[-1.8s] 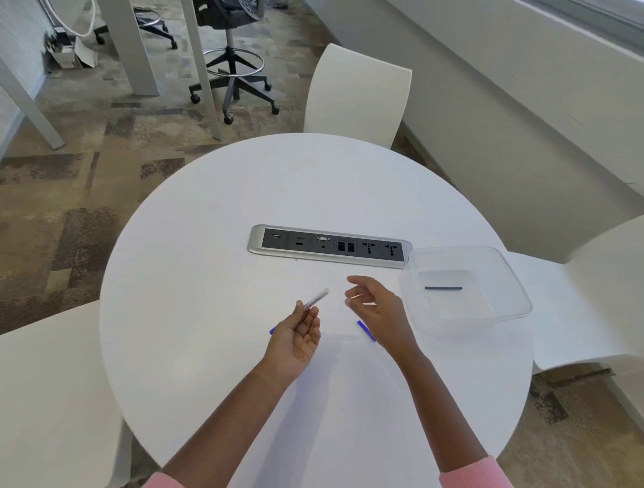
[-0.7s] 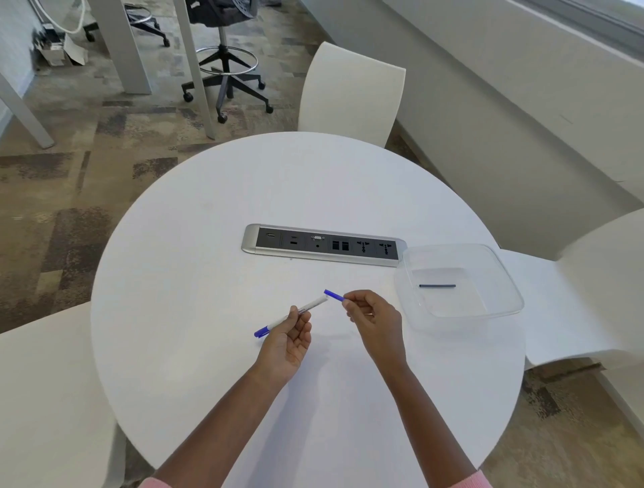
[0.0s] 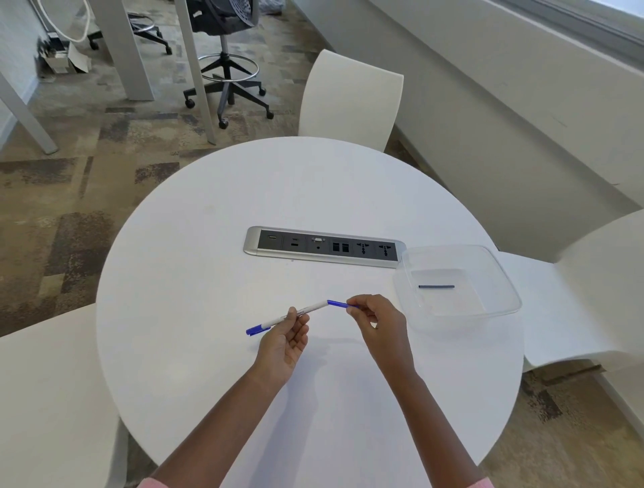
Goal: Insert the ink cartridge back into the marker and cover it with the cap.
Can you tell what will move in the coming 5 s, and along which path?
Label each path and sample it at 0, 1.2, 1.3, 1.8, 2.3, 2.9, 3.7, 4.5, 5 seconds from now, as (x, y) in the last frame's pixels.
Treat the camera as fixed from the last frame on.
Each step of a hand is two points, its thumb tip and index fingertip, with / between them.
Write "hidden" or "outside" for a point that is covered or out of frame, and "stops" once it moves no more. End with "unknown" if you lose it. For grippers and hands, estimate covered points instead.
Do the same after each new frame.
small blue marker end plug: (339, 304) (346, 316) (347, 316) (346, 316) (345, 316) (346, 318) (348, 321) (352, 323) (353, 327)
left hand: (297, 309)/(303, 314) (302, 311)/(309, 317) (303, 311)/(310, 317) (301, 311)/(308, 316) (302, 311)/(309, 316) (304, 311)/(311, 316) (305, 312)/(310, 312) stops
right hand: (353, 308)/(348, 303) (356, 316)/(350, 317) (356, 314)/(351, 314) (353, 317)/(349, 315) (350, 313)/(347, 316) (350, 315)/(347, 320) (354, 319)/(347, 321) (356, 327)/(350, 321) (358, 325)/(350, 330)

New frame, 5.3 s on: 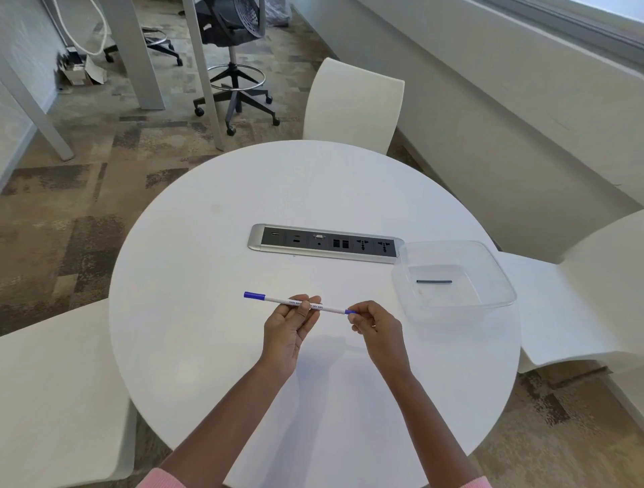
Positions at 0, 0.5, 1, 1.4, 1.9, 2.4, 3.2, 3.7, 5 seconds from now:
white marker with blue cap: (295, 303) (295, 302) (295, 301) (296, 299) (303, 298) (291, 292) (297, 287) stops
small blue marker end plug: (349, 312) (349, 312) (348, 310) (350, 310) (354, 318) (345, 304) (350, 302) (352, 298) (346, 300)
left hand: (306, 302)/(309, 297) (309, 300)/(310, 297) (307, 298)/(309, 295) (309, 297)/(312, 295) (316, 298)/(318, 296) (303, 290)/(305, 287) stops
right hand: (354, 315)/(347, 314) (355, 312)/(348, 319) (351, 310)/(346, 314) (355, 312)/(347, 318) (353, 316)/(351, 325) (353, 308)/(346, 310) (355, 302)/(352, 317) (356, 300)/(348, 304) (348, 301)/(343, 304)

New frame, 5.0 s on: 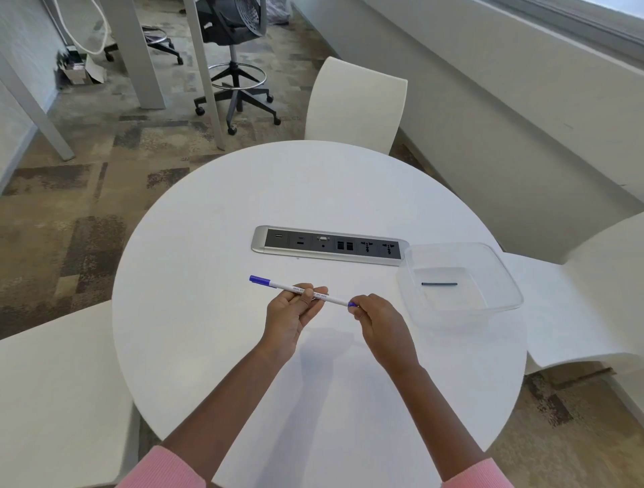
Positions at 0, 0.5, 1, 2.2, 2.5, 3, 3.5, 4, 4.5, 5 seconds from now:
right hand: (355, 305)/(349, 309) (357, 319)/(353, 330) (357, 309)/(347, 322) (359, 307)/(348, 306) (352, 304)/(352, 313) (351, 309)/(349, 323) (355, 308)/(350, 310) (355, 317)/(347, 328) (353, 314)/(340, 315) (350, 311)/(351, 314)

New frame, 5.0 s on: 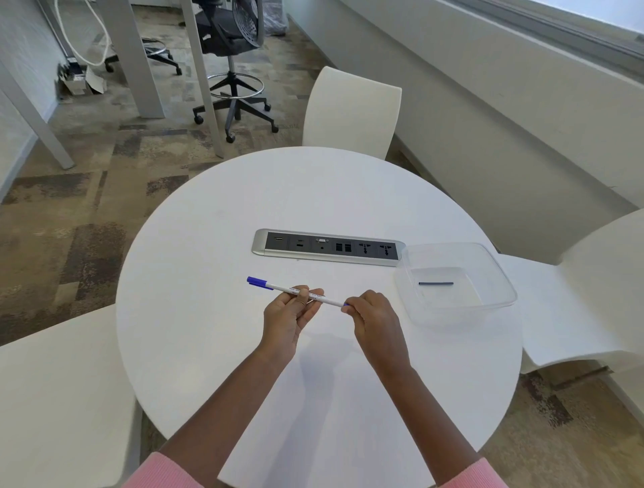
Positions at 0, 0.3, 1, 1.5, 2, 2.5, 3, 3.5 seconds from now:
white marker with blue cap: (296, 293) (298, 291) (302, 296) (298, 295) (307, 294) (311, 295) (337, 309) (329, 311)
small blue marker end plug: (345, 305) (347, 308) (351, 316) hidden hidden hidden (347, 351) (330, 350)
left hand: (307, 289)/(310, 288) (310, 289)/(313, 288) (313, 294)/(316, 294) (308, 293)/(313, 293) (320, 296)/(323, 297) (328, 303)/(333, 305) (299, 314)/(293, 293) (289, 349)/(281, 320)
right hand: (349, 308)/(350, 311) (353, 307)/(349, 313) (358, 295)/(348, 317) (345, 308)/(346, 310) (349, 325)/(349, 335) (330, 314)/(330, 315) (341, 322)/(340, 321) (331, 323)/(332, 324)

